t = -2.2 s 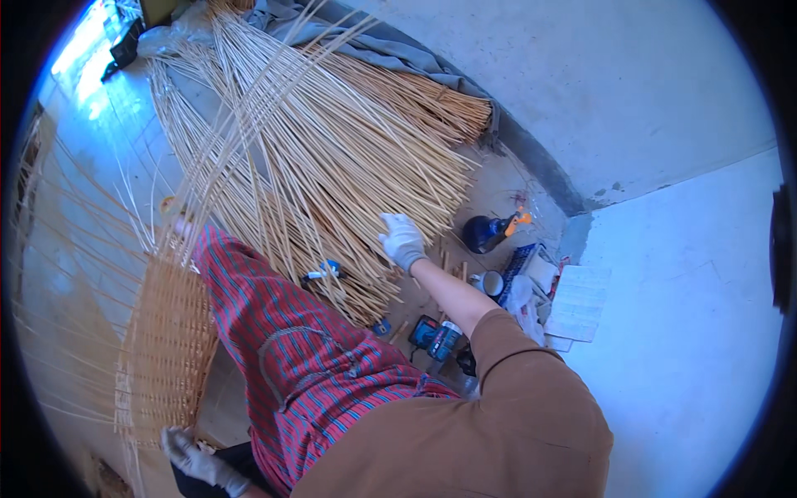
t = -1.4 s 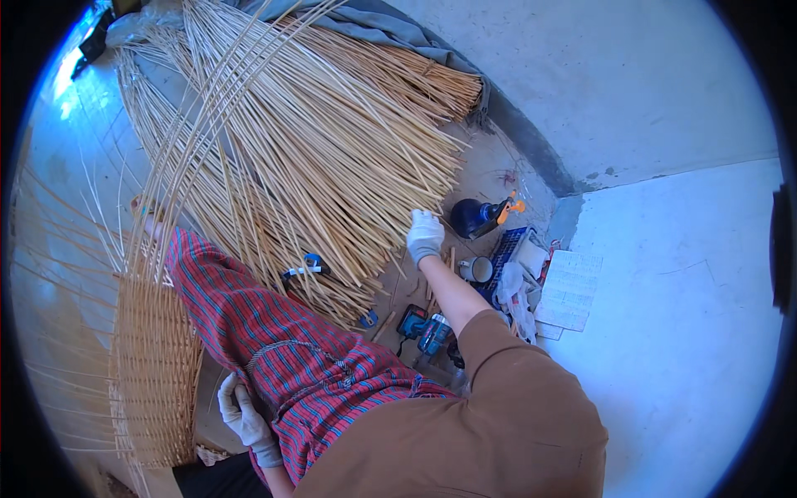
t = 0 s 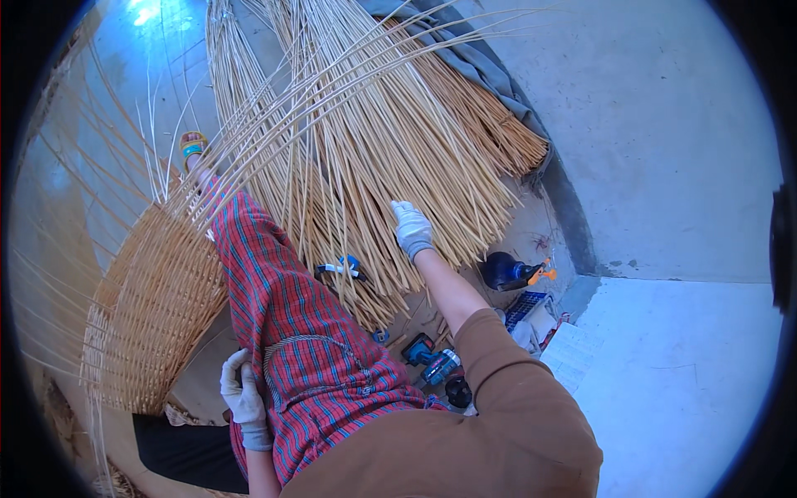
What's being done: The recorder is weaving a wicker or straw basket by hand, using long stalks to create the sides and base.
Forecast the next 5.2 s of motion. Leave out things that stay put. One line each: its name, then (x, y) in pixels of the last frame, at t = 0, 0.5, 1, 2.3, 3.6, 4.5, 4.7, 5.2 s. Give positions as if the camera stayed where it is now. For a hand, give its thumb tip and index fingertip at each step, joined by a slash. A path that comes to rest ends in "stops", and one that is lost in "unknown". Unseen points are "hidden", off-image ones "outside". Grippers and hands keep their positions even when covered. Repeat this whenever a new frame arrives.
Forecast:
right hand: (397, 225)/(395, 200) (428, 203)/(445, 186) (335, 256)/(353, 226) (384, 246)/(398, 230) (359, 253)/(374, 245) (374, 230)/(379, 238) (365, 229)/(370, 236) (378, 224)/(387, 222)

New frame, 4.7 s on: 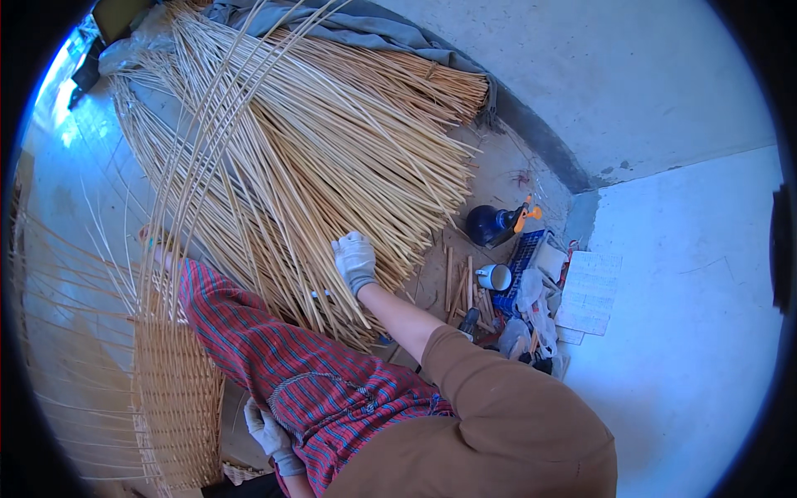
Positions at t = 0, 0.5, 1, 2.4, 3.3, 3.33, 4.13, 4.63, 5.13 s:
handful of pale wicker stalks: (293, 193) (290, 186) (320, 147) (328, 145) stops
left hand: (259, 404)/(255, 395) (259, 404)/(256, 394) (259, 404)/(247, 393) (256, 398)/(251, 387) (259, 403)/(253, 391) (260, 403)/(254, 391) (257, 402)/(242, 391) stops
right hand: (331, 242)/(340, 246) (339, 233)/(348, 227) (387, 207)/(411, 201) (379, 210)/(383, 209) (404, 190)/(407, 191) (411, 188)/(416, 189) (442, 197)/(447, 194) (446, 191)/(444, 189) (465, 191)/(464, 190)

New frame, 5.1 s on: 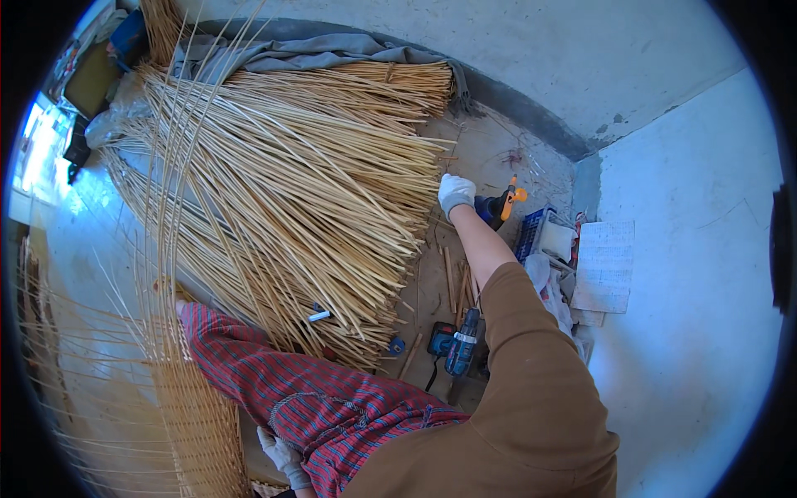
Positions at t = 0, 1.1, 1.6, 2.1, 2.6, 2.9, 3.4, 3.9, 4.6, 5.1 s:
long pale wicker stalk: hidden (343, 175) (256, 312) outside (195, 436) (208, 449) (115, 306) (133, 276) (138, 342) (110, 322)
long pale wicker stalk: hidden (346, 172) (275, 300) outside (211, 417) (234, 434) (294, 473) (316, 444) stops
long pale wicker stalk: hidden (345, 176) (285, 266) (397, 402) (250, 303) (275, 318) (277, 363) (358, 375) stops
left hand: (273, 426)/(258, 419) (264, 425)/(256, 417) (295, 375)/(309, 369) outside (224, 494)/(217, 488) outside/(251, 495) outside/(235, 493) (221, 459)/(201, 445) (159, 401)/(162, 398) (149, 359)/(160, 363)
right hand: (448, 186)/(448, 184) (430, 218)/(434, 214) (320, 462)/(329, 461) outside (210, 432)/(211, 430) (199, 470)/(191, 465) (128, 344)/(131, 341) (146, 339)/(148, 337) (122, 346)/(109, 322) (100, 308)/(85, 296)

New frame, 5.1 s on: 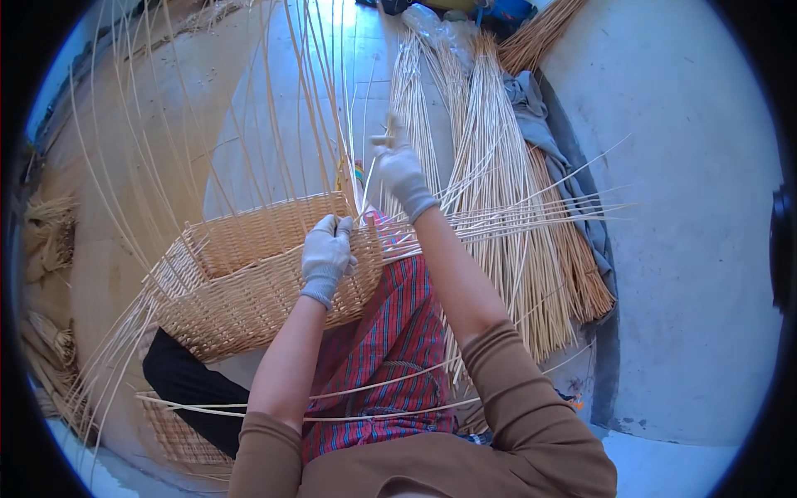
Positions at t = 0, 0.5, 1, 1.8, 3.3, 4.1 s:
long pale wicker stalk: (375, 162) (473, 138) (367, 175) hidden hidden hidden
left hand: (349, 219)/(347, 232) (383, 232)/(368, 201) (314, 197)/(303, 195) (166, 345)/(159, 344) (211, 323)/(179, 290) (230, 280)/(229, 275)
right hand: (389, 148)/(394, 123) (424, 195)/(429, 172) (355, 221)/(373, 202) (359, 203)/(360, 185) (194, 253)/(190, 245) (201, 255)/(196, 244)

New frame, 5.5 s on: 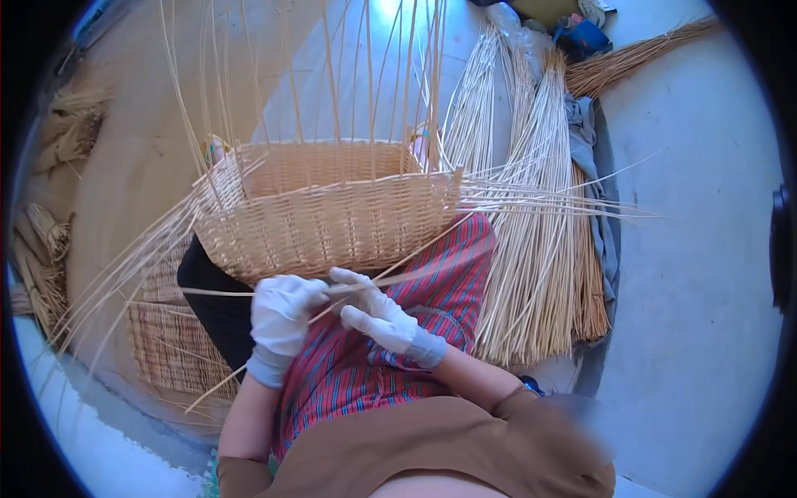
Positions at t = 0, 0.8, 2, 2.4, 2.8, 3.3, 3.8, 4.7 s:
rectangular wicker basket: (324, 209) (336, 194) (326, 202) (326, 202) (326, 202) (328, 199) (336, 201) (320, 202)
long pale wicker stalk: (367, 285) (447, 172) hidden hidden hidden hidden hidden hidden
long pale wicker stalk: (374, 279) (374, 279) (390, 268) (496, 193) (486, 188) (414, 137) (498, 192) (475, 189)
left hand: (298, 298)/(300, 290) (306, 186)/(297, 160) (281, 260)/(287, 255) (292, 274)/(289, 258) (359, 173)/(332, 133) (358, 174)/(357, 189) (350, 171)/(336, 157) (397, 191)/(389, 176)
right hand: (351, 303)/(336, 295) (451, 186)/(455, 186) (367, 272)/(363, 269) (548, 193)/(550, 188) (552, 207)/(551, 202) (430, 121)/(432, 94) (478, 184)/(480, 175) (447, 206)/(442, 198)

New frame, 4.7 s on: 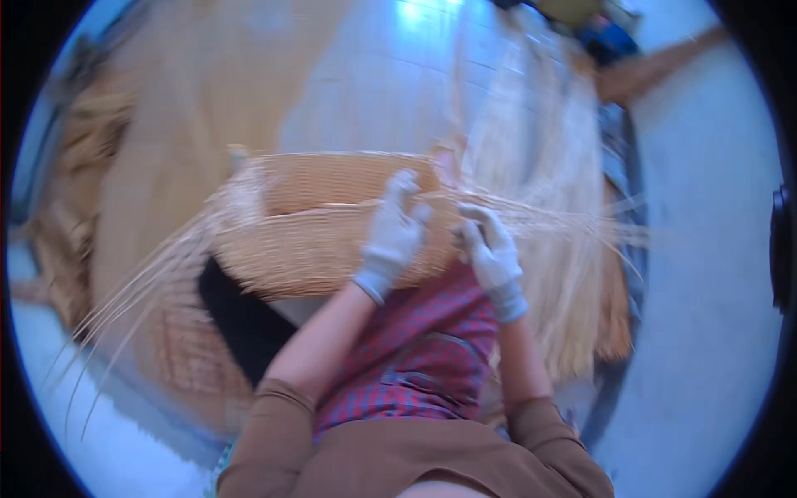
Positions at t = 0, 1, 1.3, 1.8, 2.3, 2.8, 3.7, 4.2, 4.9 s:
left hand: (414, 211)/(406, 195) (233, 248)/(206, 239) (235, 228)/(230, 208) (236, 221)/(224, 218) (279, 223)/(277, 215) (278, 225)/(273, 208) (328, 253)/(332, 231) (339, 196)/(342, 202) (392, 228)/(397, 183)
right hand: (466, 228)/(460, 219) (206, 317)/(197, 305) (288, 208)/(288, 202) (325, 216)/(327, 205) (308, 205)/(317, 197) (245, 210)/(241, 202) (393, 219)/(383, 214) (359, 130)/(361, 93) (414, 104)/(434, 65)

